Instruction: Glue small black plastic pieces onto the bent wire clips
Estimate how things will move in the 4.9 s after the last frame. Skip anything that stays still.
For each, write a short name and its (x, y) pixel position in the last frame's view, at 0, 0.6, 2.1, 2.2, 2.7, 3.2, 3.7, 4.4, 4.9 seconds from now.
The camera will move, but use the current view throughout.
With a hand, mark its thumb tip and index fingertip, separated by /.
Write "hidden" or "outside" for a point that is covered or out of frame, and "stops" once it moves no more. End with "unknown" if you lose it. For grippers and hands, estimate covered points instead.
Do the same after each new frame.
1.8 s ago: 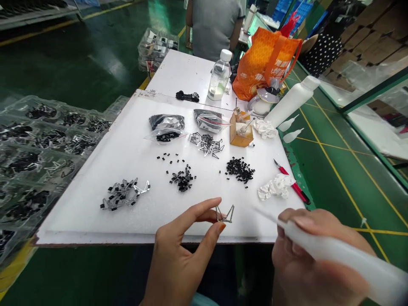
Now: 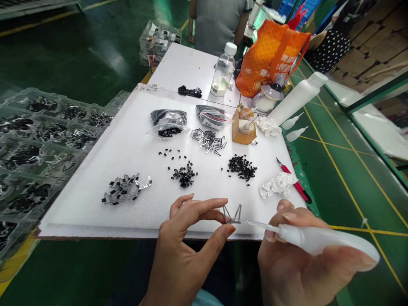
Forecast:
small white glue bottle with long nozzle: (320, 241) (319, 242) (329, 238) (330, 239) (328, 240) (328, 240) (226, 177) (233, 193) (254, 214)
bent wire clip: (233, 217) (231, 215) (229, 213) (229, 213) (227, 212) (226, 212) (202, 221) (186, 212) (197, 211)
small black plastic piece: hidden hidden hidden hidden hidden hidden hidden (218, 183) (243, 207)
left hand: (229, 222)/(231, 203) (225, 222)/(228, 202) (224, 217)/(225, 199) (224, 217)/(226, 199) (222, 218)/(223, 201) (222, 217)/(222, 200) (197, 223)/(197, 207) (181, 214)/(184, 196) (196, 211)/(198, 197)
right hand: (382, 270)/(285, 223) (391, 283)/(285, 226) outside/(294, 222) outside/(295, 221) outside/(297, 224) (379, 251)/(300, 222) (217, 178)/(218, 175) (216, 180)/(215, 185) (243, 203)/(240, 206)

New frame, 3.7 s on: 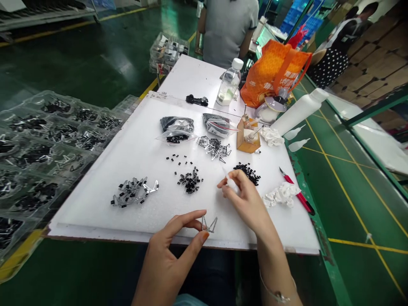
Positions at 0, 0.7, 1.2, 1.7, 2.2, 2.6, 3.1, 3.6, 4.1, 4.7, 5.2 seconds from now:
small white glue bottle with long nozzle: (232, 184) (241, 201) (263, 222) (263, 229) (264, 230) (268, 235) (259, 238) (261, 237) (260, 235) (264, 215) (270, 132)
bent wire clip: (209, 227) (195, 217) (207, 217) (211, 219) (219, 222) (225, 223) (229, 226) (230, 228) (229, 227) (227, 222) (210, 222)
small black plastic piece: hidden (225, 189) (252, 215) (250, 218) (246, 217) (246, 222) (230, 230) (232, 228) (231, 226) (227, 223) (204, 213)
left hand: (204, 229)/(203, 213) (191, 219)/(193, 201) (205, 216)/(207, 203) (209, 219)/(209, 214) (212, 223)/(215, 218) (217, 228)/(222, 226) (218, 228)/(224, 232) (218, 233)/(228, 233) (219, 232)/(229, 233) (217, 229)/(224, 228) (203, 211)/(200, 214)
right hand: (224, 184)/(225, 182) (224, 186)/(222, 192) (252, 210)/(249, 214) (250, 215)/(243, 212) (247, 219)/(246, 215) (245, 221)/(249, 224) (228, 226)/(230, 230) (230, 227)/(232, 230) (228, 226)/(233, 228) (244, 206)/(247, 191) (251, 128)/(254, 134)

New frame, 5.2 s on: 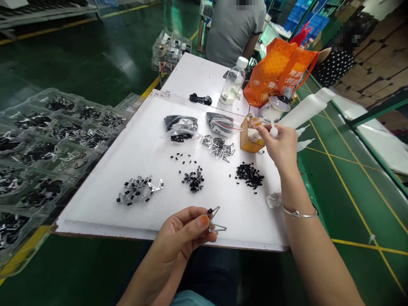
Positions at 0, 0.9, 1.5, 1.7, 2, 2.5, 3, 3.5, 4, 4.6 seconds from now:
small white glue bottle with long nozzle: (274, 132) (296, 213) (296, 130) (287, 142) (249, 223) (264, 229) (266, 232) (263, 229) (257, 187) (267, 210)
bent wire clip: (215, 221) (222, 220) (215, 214) (214, 212) (217, 209) (229, 222) (230, 231) (230, 231) (212, 211) (211, 208)
small black plastic piece: (210, 212) (216, 212) (207, 207) (206, 206) (210, 204) (221, 215) (223, 224) (221, 226) (204, 210) (203, 208)
thin metal needle: (258, 129) (242, 205) (268, 127) (260, 131) stops
left hand: (209, 210)/(205, 213) (219, 214)/(214, 216) (210, 205)/(208, 209) (207, 204)/(208, 208) (214, 204)/(212, 206) (227, 218)/(223, 219) (223, 215)/(227, 230) (221, 217)/(226, 220) (214, 206)/(207, 197) (211, 206)/(203, 195)
right hand: (255, 127)/(258, 134) (284, 190)/(272, 201) (280, 119)/(275, 124) (260, 142)/(260, 135) (226, 224)/(222, 214) (242, 219)/(235, 218) (241, 226)/(234, 229) (239, 224)/(233, 229) (241, 183)/(240, 182) (254, 192)/(248, 196)

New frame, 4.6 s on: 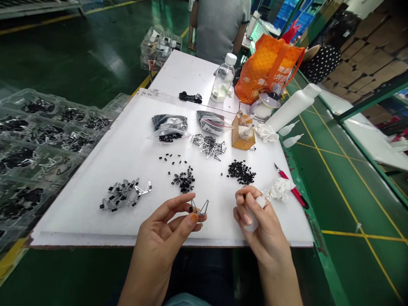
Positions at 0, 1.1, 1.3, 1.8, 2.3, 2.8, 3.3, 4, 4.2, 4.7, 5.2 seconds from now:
small white glue bottle with long nozzle: (256, 208) (246, 228) (248, 229) (252, 230) (253, 233) (251, 233) (251, 231) (254, 235) (254, 233) (271, 131) (265, 129)
bent wire clip: (200, 210) (210, 217) (213, 219) (216, 220) (219, 222) (223, 226) (225, 225) (224, 225) (221, 222) (207, 215) (203, 217)
small black plastic piece: (191, 210) (202, 219) (204, 221) (207, 224) (211, 227) (216, 231) (217, 231) (217, 232) (214, 227) (198, 215) (194, 215)
small black plastic piece: (244, 196) (238, 214) (240, 220) (238, 221) (235, 221) (229, 226) (229, 224) (227, 222) (227, 222) (213, 216) (204, 216)
left hand: (199, 207)/(192, 196) (211, 219)/(201, 208) (212, 221)/(203, 210) (209, 227)/(209, 211) (210, 235)/(217, 215) (211, 236)/(220, 221) (211, 239)/(226, 226) (212, 236)/(225, 222) (211, 233)/(219, 217) (202, 211)/(202, 203) (191, 216)/(199, 207)
right hand: (244, 191)/(238, 195) (240, 215)/(236, 212) (241, 218)/(236, 214) (237, 222)/(238, 220) (233, 221)/(237, 222) (228, 227)/(233, 228) (229, 224)/(234, 226) (228, 224)/(237, 213) (226, 227)/(234, 215) (252, 126)/(253, 122) (249, 122)/(249, 129)

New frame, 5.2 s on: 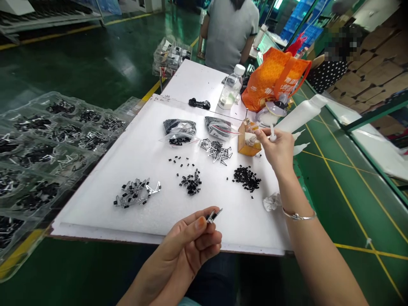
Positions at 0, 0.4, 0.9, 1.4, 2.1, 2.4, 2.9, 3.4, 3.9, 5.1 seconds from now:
small white glue bottle with long nozzle: (273, 136) (313, 156) (293, 210) (301, 134) (257, 228) (256, 229) (260, 225) (265, 224) stops
bent wire clip: (213, 217) (210, 214) (214, 217) (213, 218) (228, 228) (228, 230) (194, 208) (143, 187) hidden hidden
small black plastic piece: (204, 215) (201, 215) (205, 218) (204, 219) (220, 231) (221, 234) (188, 212) hidden hidden hidden
small black plastic piece: (214, 216) (217, 216) (223, 219) (222, 219) (236, 226) (236, 227) (201, 207) hidden hidden hidden
thin metal needle: (256, 133) (288, 150) (250, 206) (268, 132) (256, 135) stops
left hand: (203, 214)/(209, 207) (207, 213)/(200, 200) (206, 221)/(207, 207) (210, 222)/(204, 211) (212, 234)/(223, 227) (213, 236)/(225, 230) (182, 215)/(186, 205) (148, 190)/(149, 174) (220, 161)/(225, 151) (229, 163)/(235, 152)
right hand: (256, 129)/(256, 135) (310, 132)/(293, 141) (300, 189)/(282, 200) (286, 120)/(278, 130) (231, 235)/(230, 225) (230, 234)/(232, 227) (245, 214)/(241, 208) (256, 208)/(254, 210) (255, 205)/(248, 210) (258, 207)/(250, 215)

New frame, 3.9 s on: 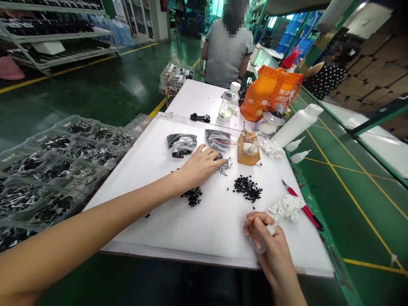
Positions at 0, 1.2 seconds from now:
left hand: (220, 171)/(225, 161) (230, 173)/(234, 162)

